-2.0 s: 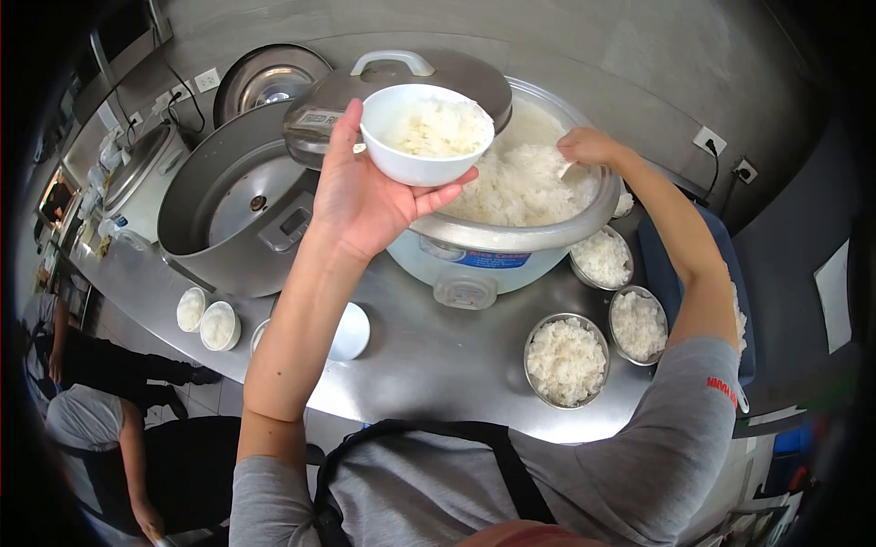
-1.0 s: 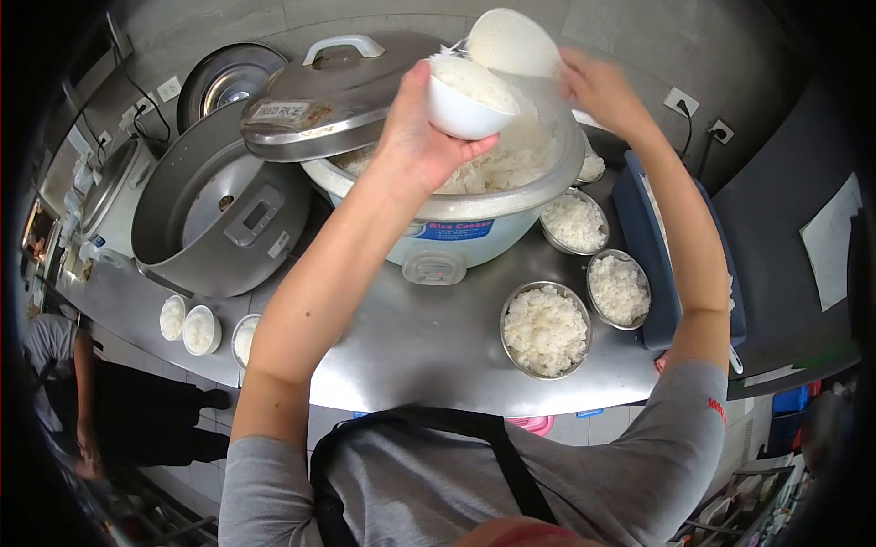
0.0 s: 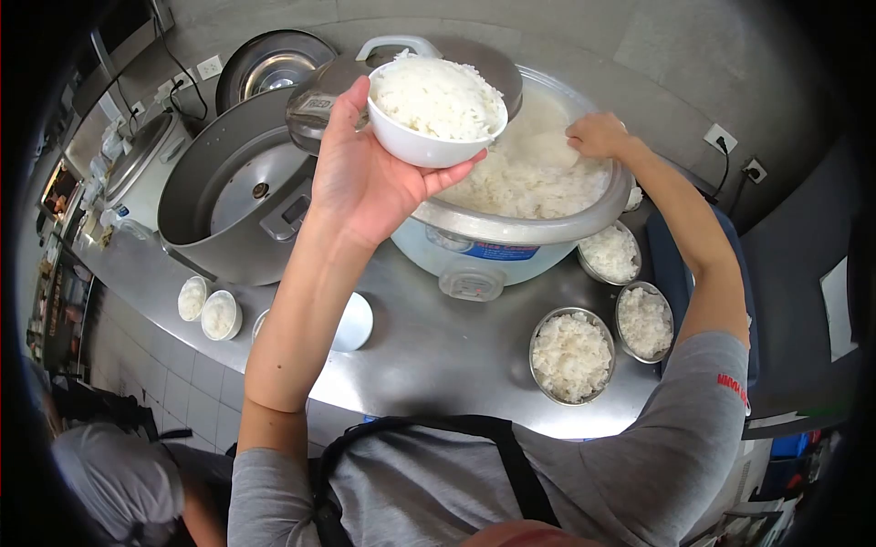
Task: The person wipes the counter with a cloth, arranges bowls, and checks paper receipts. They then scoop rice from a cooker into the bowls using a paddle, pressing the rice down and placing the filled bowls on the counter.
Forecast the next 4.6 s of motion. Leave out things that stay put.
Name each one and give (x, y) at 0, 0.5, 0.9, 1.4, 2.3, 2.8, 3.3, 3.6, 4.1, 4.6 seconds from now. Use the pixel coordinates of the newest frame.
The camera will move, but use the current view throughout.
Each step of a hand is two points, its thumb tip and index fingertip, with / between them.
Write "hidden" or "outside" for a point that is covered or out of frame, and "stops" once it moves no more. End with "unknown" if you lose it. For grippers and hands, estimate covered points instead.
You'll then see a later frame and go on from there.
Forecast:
white rice bowl: (437, 112) (452, 121) (545, 126) (553, 109) (515, 73) (561, 97) (520, 98) (477, 102) (252, 162) (192, 314)
white rice paddle: (557, 148) (574, 149) (608, 81) (609, 91) (611, 99) (606, 97) (578, 103) (500, 94) (363, 202) (239, 272)
left hand: (363, 77)/(437, 85) (392, 84)/(459, 97) (508, 93)/(541, 108) (523, 79)/(553, 88) (474, 49)/(515, 55) (532, 83)/(555, 78) (480, 77)/(520, 78) (411, 89)/(469, 77) (172, 216)/(214, 157) (155, 354)/(170, 309)
right hand: (574, 141)/(579, 142) (580, 134)/(584, 142) (642, 113)/(636, 112) (672, 144)/(651, 112) (679, 147)/(661, 115) (618, 176)/(613, 129) (624, 160)/(603, 119) (620, 155)/(556, 112) (386, 276)/(391, 212) (276, 343)/(259, 304)

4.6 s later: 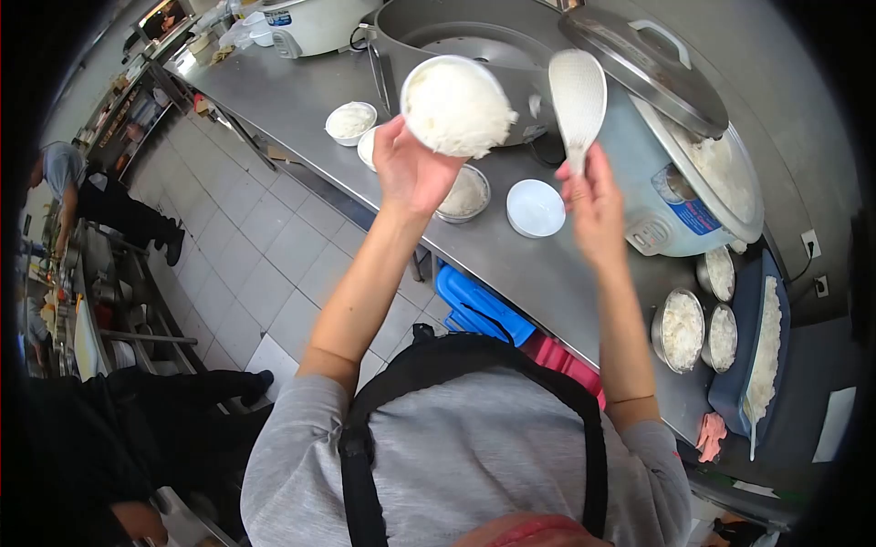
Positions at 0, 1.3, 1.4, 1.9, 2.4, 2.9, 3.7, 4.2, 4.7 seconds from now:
white rice bowl: (454, 105) (395, 114) (395, 122) (305, 149) (309, 118) (322, 107) stops
white rice bowl: (535, 208) (535, 208) (535, 208) (535, 208) (535, 208) (530, 210) (517, 216) (656, 95) (733, 148)
white rice paddle: (578, 103) (443, 136) (432, 120) (499, 126) (617, 205) (774, 198) (726, 140) (726, 164) (767, 168)
left hand: (398, 109)/(442, 82) (359, 135)/(359, 105) (368, 144)/(354, 109) (277, 155)/(297, 137) (284, 120)/(288, 126) (543, 198)/(545, 173) (545, 203)/(537, 191) (674, 68)/(683, 83) (745, 114)/(742, 137)
right hand: (565, 178)/(572, 137) (447, 195)/(455, 156) (437, 182)/(440, 137) (516, 188)/(512, 151) (623, 264)/(625, 232) (782, 233)/(783, 220) (737, 142)/(736, 142) (732, 167)/(732, 169) (780, 180)/(778, 184)

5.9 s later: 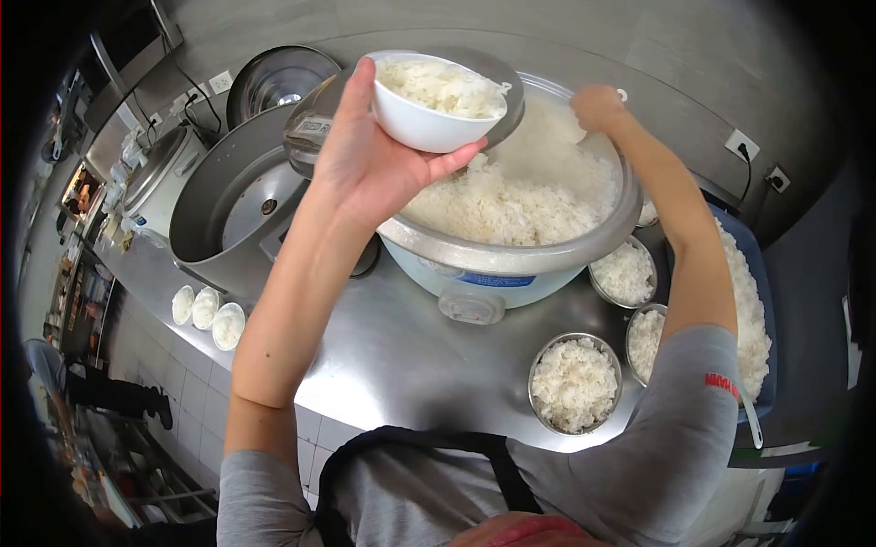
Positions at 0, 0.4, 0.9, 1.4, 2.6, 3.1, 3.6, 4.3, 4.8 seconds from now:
white rice bowl: (437, 103) (415, 117) (451, 126) (552, 136) (432, 146) (529, 140) (495, 129) (411, 138) (480, 148)
white rice paddle: (565, 130) (549, 148) (568, 146) (596, 133) (572, 159) (590, 105) (601, 117) (557, 161) (571, 99)
left hand: (369, 64)/(435, 82) (335, 79)/(423, 91) (383, 80)/(463, 105) (516, 92)/(543, 116) (358, 120)/(428, 120) (478, 110)/(523, 114) (441, 98)/(489, 99) (336, 122)/(409, 111) (421, 122)/(475, 120)
right hand: (583, 116)/(583, 116) (577, 138)/(578, 137) (589, 133)/(591, 139) (635, 172)/(622, 147) (600, 157)/(601, 169) (632, 152)/(621, 128) (639, 136)/(629, 124) (587, 159)/(593, 169) (628, 141)/(612, 117)

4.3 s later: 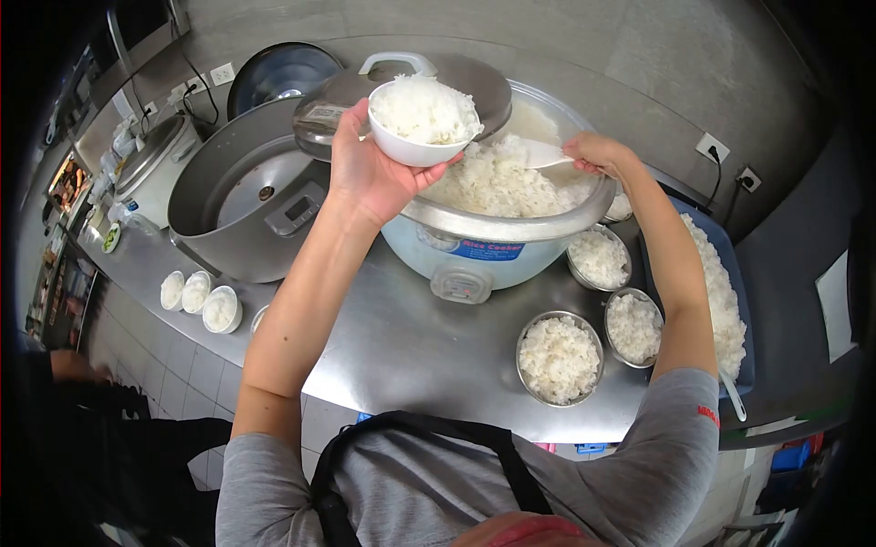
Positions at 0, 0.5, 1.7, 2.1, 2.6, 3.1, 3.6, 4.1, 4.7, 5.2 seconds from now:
white rice bowl: (423, 122) (478, 135) (192, 353) (177, 373) (207, 376) (175, 380) (178, 375) (153, 396) (112, 388) (95, 339)
white rice paddle: (539, 155) (555, 98) (442, 40) (507, 54) (248, 254) (183, 336) (203, 353) (155, 390) (112, 390) (94, 330)
steel rice cooker lid with white handle: (401, 104) (401, 104) (436, 125) (479, 143) (463, 137) stops
left hand: (367, 100)/(424, 99) (436, 108)/(476, 111) (162, 378)/(181, 336) (155, 400)/(168, 360) (178, 398)/(196, 363) (157, 399)/(170, 368) (157, 400)/(169, 368) (131, 406)/(144, 386) (99, 400)/(108, 381) (88, 354)/(95, 337)
right hand: (566, 153)/(571, 161) (600, 131)/(588, 112) (458, 75)/(464, 70) (514, 93)/(522, 89) (316, 247)/(265, 242) (222, 363)/(195, 352) (233, 371)/(212, 353) (174, 376)/(153, 373) (126, 379)/(110, 379) (105, 339)/(96, 329)

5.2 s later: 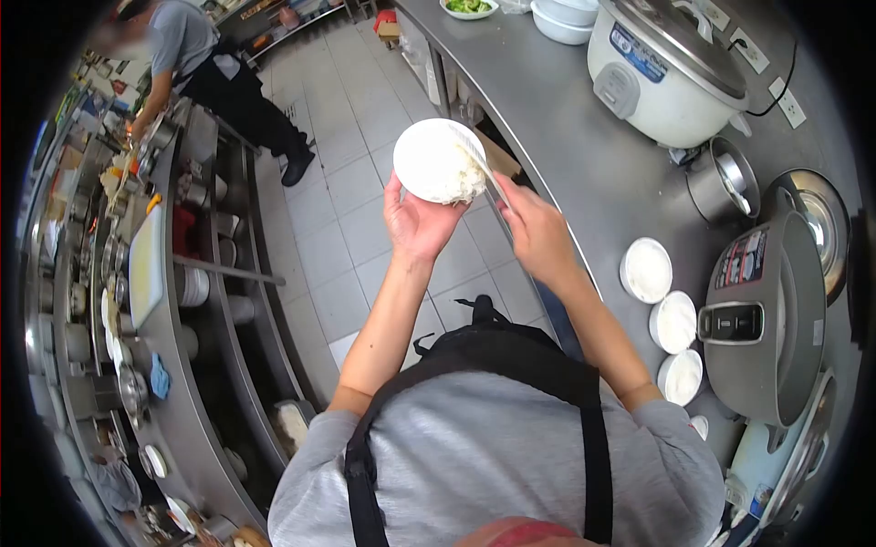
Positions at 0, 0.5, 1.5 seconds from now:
white rice bowl: (439, 161) (481, 72) (589, 150)
white rice paddle: (479, 165) (501, 78) (652, 258)
left hand: (396, 173)/(432, 150) (446, 63)/(474, 62) (582, 115)/(594, 137)
right hand: (503, 214)/(495, 176) (498, 123)/(510, 99) (630, 307)/(653, 285)

